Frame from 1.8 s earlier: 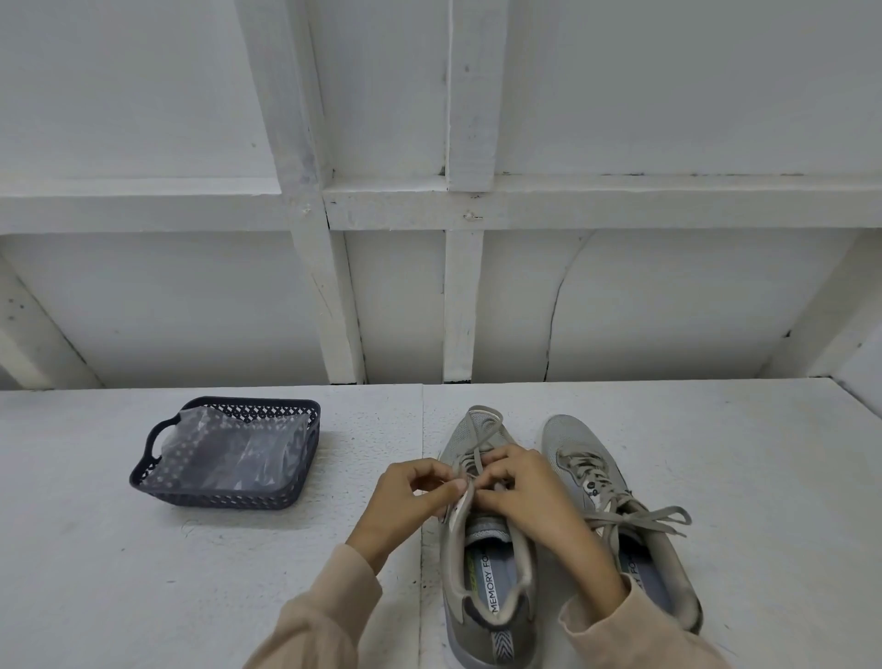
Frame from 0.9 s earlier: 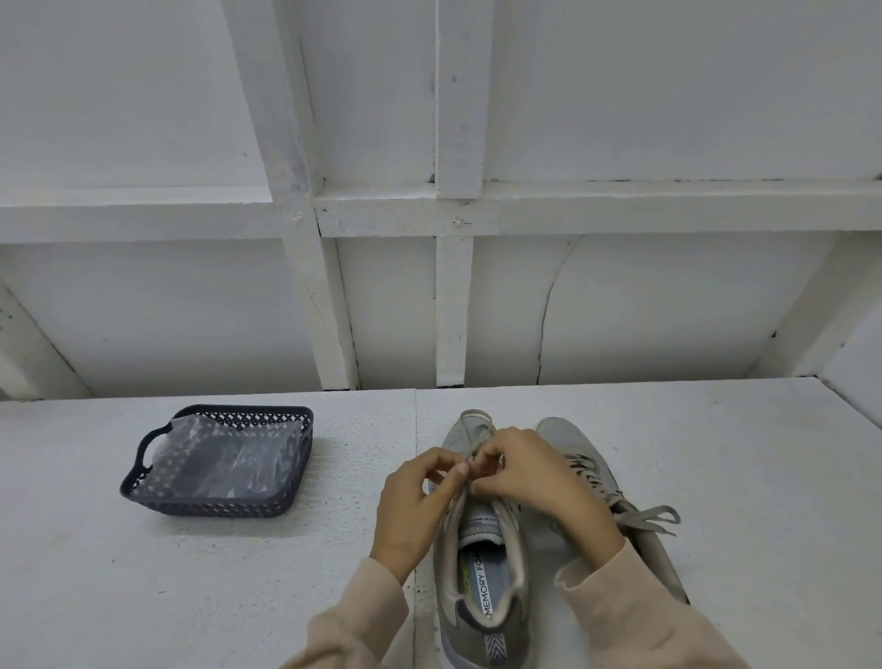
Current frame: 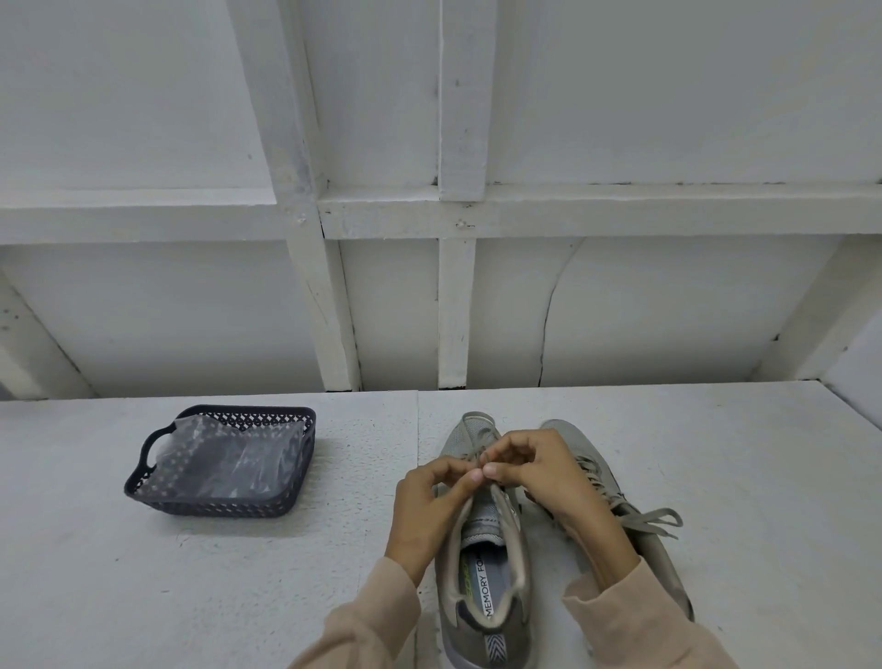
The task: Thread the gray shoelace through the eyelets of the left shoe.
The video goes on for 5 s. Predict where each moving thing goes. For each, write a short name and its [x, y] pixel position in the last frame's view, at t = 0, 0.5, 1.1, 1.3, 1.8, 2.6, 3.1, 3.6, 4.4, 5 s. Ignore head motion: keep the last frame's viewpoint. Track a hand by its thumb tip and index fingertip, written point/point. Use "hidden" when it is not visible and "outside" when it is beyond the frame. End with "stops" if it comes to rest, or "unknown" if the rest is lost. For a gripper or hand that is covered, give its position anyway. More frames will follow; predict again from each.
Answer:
gray shoelace: [478, 455] [477, 459] [471, 462] [466, 460] [466, 468] [475, 387] [478, 453] [472, 443] [473, 427] [481, 420]
left hand: [484, 470]/[483, 473] [495, 481]/[491, 463] [502, 489]/[503, 479] [500, 489]/[499, 480] [503, 486]/[507, 466] [496, 491]/[498, 478] [498, 486]/[498, 452] [496, 485]/[484, 436] [490, 491]/[492, 460] [475, 391]/[500, 405]
right hand: [484, 475]/[482, 465] [483, 474]/[479, 468] [475, 441]/[469, 442] [470, 434]/[462, 432] [454, 452]/[459, 450] [487, 267]/[490, 259] [486, 407]/[500, 433] [459, 450]/[469, 465] [459, 394]/[479, 414] [465, 373]/[476, 379]

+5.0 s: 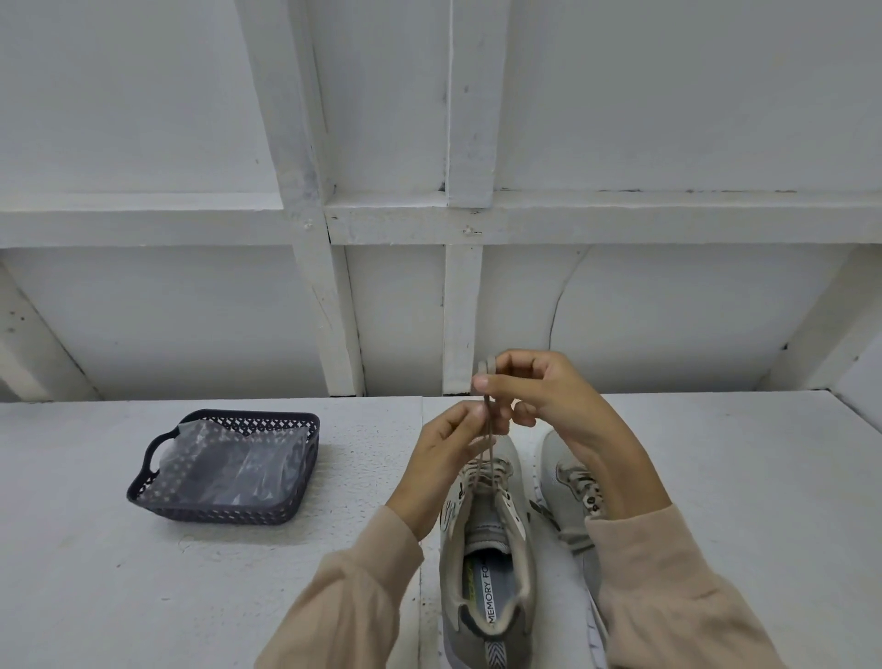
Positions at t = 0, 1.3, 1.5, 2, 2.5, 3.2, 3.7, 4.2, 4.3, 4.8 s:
gray shoelace: [488, 430] [474, 470] [475, 471] [484, 453] [482, 443] [469, 434] [470, 431] [477, 440] [478, 444] [490, 461]
left hand: [482, 400]/[507, 415] [458, 387]/[466, 374] [463, 397]/[472, 380] [507, 431]/[495, 411] [497, 407]/[492, 391] [491, 370]/[497, 367] [461, 337]/[480, 364] [469, 360]/[488, 389] [476, 364]/[493, 395] [501, 423]/[490, 439]
right hand: [473, 383]/[483, 390] [490, 421]/[493, 423] [502, 456]/[504, 456] [494, 426]/[489, 408] [504, 406]/[497, 379] [516, 362]/[511, 365] [501, 433]/[486, 440] [499, 475]/[494, 466] [499, 450]/[495, 457] [510, 482]/[515, 479]

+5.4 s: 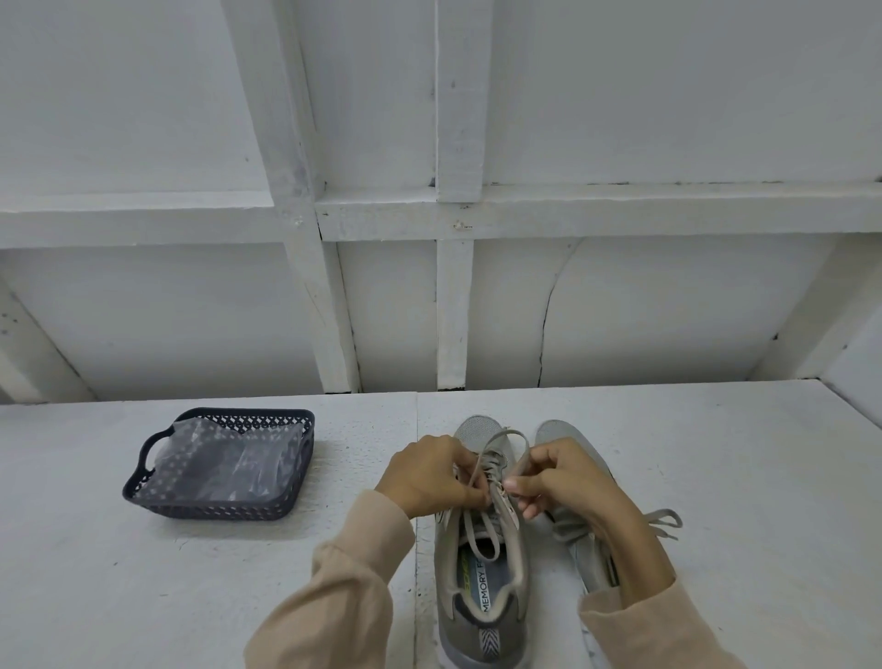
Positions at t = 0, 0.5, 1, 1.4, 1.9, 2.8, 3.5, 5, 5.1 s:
gray shoelace: [485, 476] [488, 485] [489, 485] [490, 485] [489, 486] [490, 483] [458, 463] [450, 462] [450, 464]
left hand: [492, 493]/[483, 484] [501, 504]/[488, 491] [504, 507]/[496, 491] [500, 502]/[493, 490] [500, 503]/[495, 491] [484, 501]/[474, 494] [402, 356]/[413, 337] [424, 463]/[446, 444] [432, 461]/[448, 452]
right hand: [505, 487]/[511, 490] [505, 492]/[512, 497] [515, 489]/[517, 488] [520, 493]/[523, 478] [516, 494]/[523, 470] [496, 503]/[500, 457] [491, 491]/[497, 482] [463, 499]/[468, 487] [463, 503]/[470, 496]

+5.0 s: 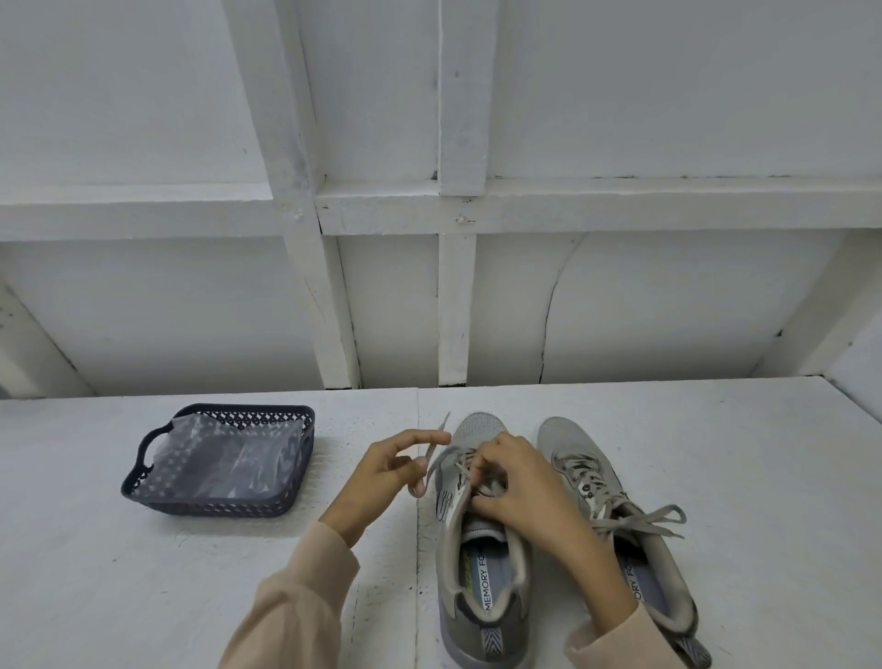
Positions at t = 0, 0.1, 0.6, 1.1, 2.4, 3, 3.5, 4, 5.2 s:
gray shoelace: [452, 459] [452, 462] [462, 466] [460, 471] [467, 473] [472, 476] [475, 469] [471, 460] [477, 460]
left hand: [426, 460]/[447, 442] [434, 459]/[450, 449] [438, 475]/[449, 475] [447, 490]/[446, 496] [463, 494]/[466, 484] [463, 501]/[472, 459] [474, 487]/[474, 473] [476, 472]/[474, 475] [510, 480]/[515, 475]
right hand: [465, 497]/[470, 485] [465, 501]/[472, 494] [462, 504]/[472, 497] [459, 505]/[473, 502] [461, 508]/[468, 499] [484, 497]/[487, 496] [475, 450]/[473, 455] [473, 477]/[477, 481] [477, 464]/[481, 466]

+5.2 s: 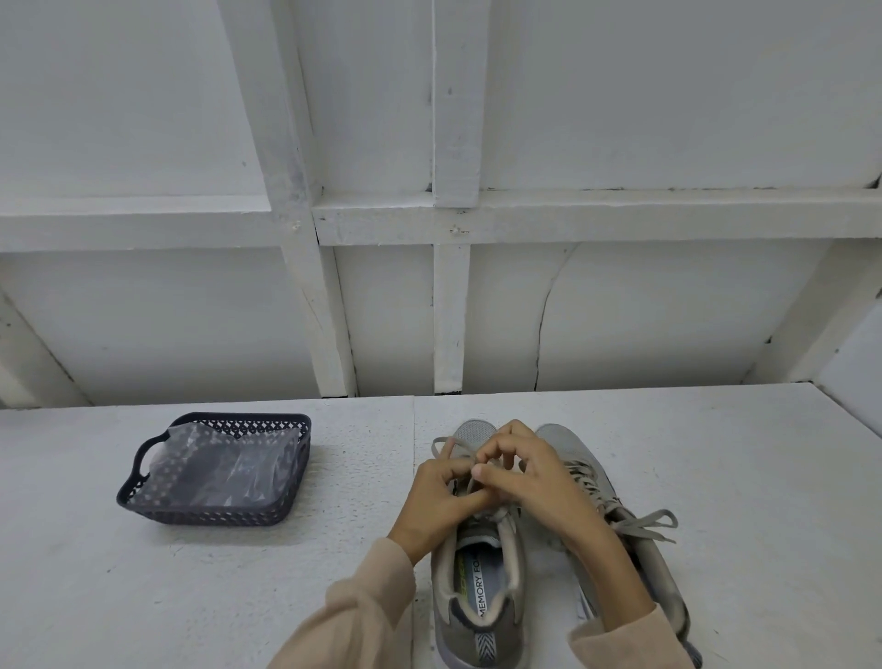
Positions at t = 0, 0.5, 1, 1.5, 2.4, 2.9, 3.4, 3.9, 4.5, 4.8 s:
gray shoelace: [471, 466] [480, 450] [479, 452] [475, 470] [489, 440] [486, 471] [480, 472] [481, 435] [479, 417] [481, 413]
left hand: [504, 486]/[509, 480] [515, 497]/[506, 494] [512, 478]/[518, 487] [511, 480]/[515, 485] [508, 479]/[515, 481] [513, 484]/[519, 487] [511, 485]/[517, 487] [509, 485]/[508, 483] [516, 511]/[512, 494] [516, 520]/[514, 495]
right hand: [471, 470]/[475, 471] [496, 375]/[493, 379] [478, 396]/[475, 375] [471, 462]/[471, 464] [493, 383]/[493, 387] [472, 438]/[502, 479] [469, 464]/[483, 467] [469, 399]/[478, 401] [471, 357]/[470, 359] [472, 349]/[477, 352]

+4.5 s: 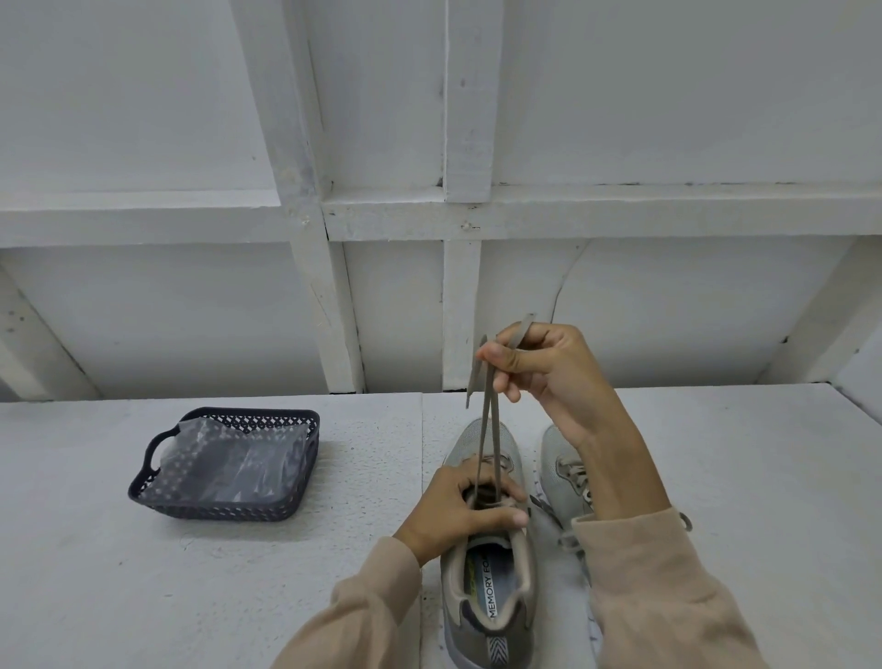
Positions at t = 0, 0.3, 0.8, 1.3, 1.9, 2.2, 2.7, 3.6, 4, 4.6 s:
gray shoelace: [491, 418] [493, 413] [489, 408] [483, 412] [497, 454] [494, 465] [494, 465] [490, 470] [495, 484] [495, 499]
left hand: [527, 512]/[522, 494] [527, 521]/[524, 495] [526, 518]/[523, 486] [518, 501]/[517, 477] [503, 506]/[502, 482] [490, 496]/[498, 474] [487, 488]/[485, 463] [490, 484]/[484, 466] [488, 486]/[483, 469] [489, 487]/[488, 472]
right hand: [484, 356]/[482, 358] [484, 348]/[489, 351] [468, 352]/[480, 345] [466, 349]/[477, 346] [523, 444]/[506, 395] [493, 498]/[506, 487] [491, 512]/[500, 493] [494, 506]/[500, 519] [515, 535]/[528, 532] [491, 463]/[509, 449]

